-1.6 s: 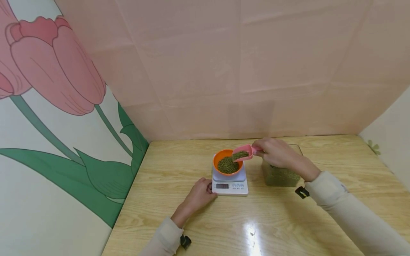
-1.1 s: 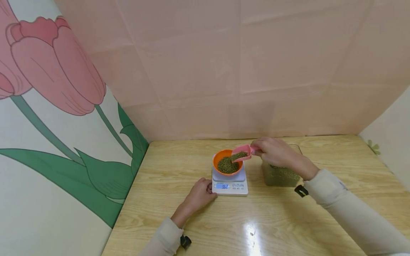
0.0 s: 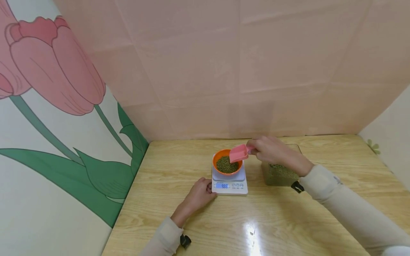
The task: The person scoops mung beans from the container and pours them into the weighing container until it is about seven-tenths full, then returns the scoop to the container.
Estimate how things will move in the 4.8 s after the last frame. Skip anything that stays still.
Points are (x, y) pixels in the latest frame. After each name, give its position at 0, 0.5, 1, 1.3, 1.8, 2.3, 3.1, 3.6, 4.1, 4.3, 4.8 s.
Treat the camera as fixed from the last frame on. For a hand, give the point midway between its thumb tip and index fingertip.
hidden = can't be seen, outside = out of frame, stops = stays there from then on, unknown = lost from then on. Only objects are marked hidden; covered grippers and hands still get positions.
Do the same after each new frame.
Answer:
pink plastic scoop: (241, 153) (241, 153) (242, 153) (245, 152) (249, 148) (253, 146) (262, 143) (268, 142) (274, 142) (276, 142) (283, 145)
right hand: (257, 151) (258, 152) (259, 151) (261, 149) (267, 147) (271, 145) (281, 143) (286, 142) (292, 143) (295, 143) (301, 145)

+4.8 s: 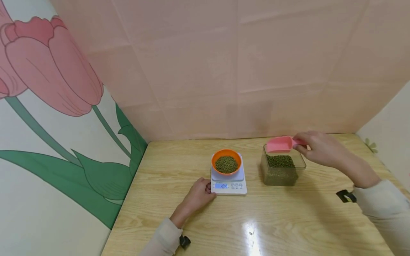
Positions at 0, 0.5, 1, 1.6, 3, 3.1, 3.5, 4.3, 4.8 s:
pink plastic scoop: (282, 144) (285, 145) (286, 150) (286, 153) (283, 159) (282, 159) (281, 159) stops
right hand: (300, 145) (304, 143) (304, 148) (303, 151) (300, 159) (300, 160) (297, 160) (295, 160) (292, 160)

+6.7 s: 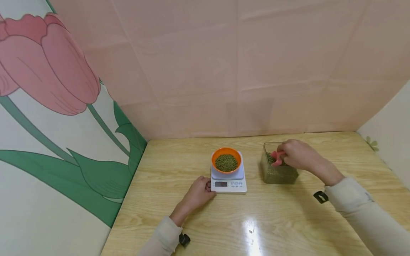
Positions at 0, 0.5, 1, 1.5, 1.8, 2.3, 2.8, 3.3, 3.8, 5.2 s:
pink plastic scoop: (277, 157) (278, 156) (277, 155) (278, 154) (278, 153) (279, 152) (279, 151) (280, 151) (281, 151) (284, 148)
right hand: (288, 156) (289, 153) (290, 152) (292, 151) (293, 150) (295, 149) (297, 149) (298, 149) (301, 148) (305, 146)

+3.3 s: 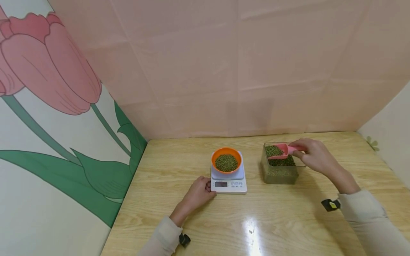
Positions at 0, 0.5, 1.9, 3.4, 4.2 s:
pink plastic scoop: (280, 151) (281, 151) (284, 148) (277, 141) (267, 138)
right hand: (298, 148) (301, 148) (305, 146) (297, 141) (286, 137)

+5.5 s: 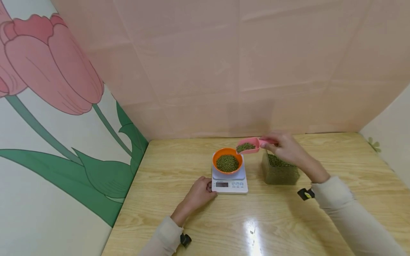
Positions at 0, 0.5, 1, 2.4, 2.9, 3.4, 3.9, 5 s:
pink plastic scoop: (250, 146) (246, 150) (245, 151) (240, 151) (240, 151) (242, 151) (246, 150) (261, 145)
right hand: (269, 143) (263, 147) (262, 148) (255, 148) (256, 148) (257, 147) (262, 146) (279, 142)

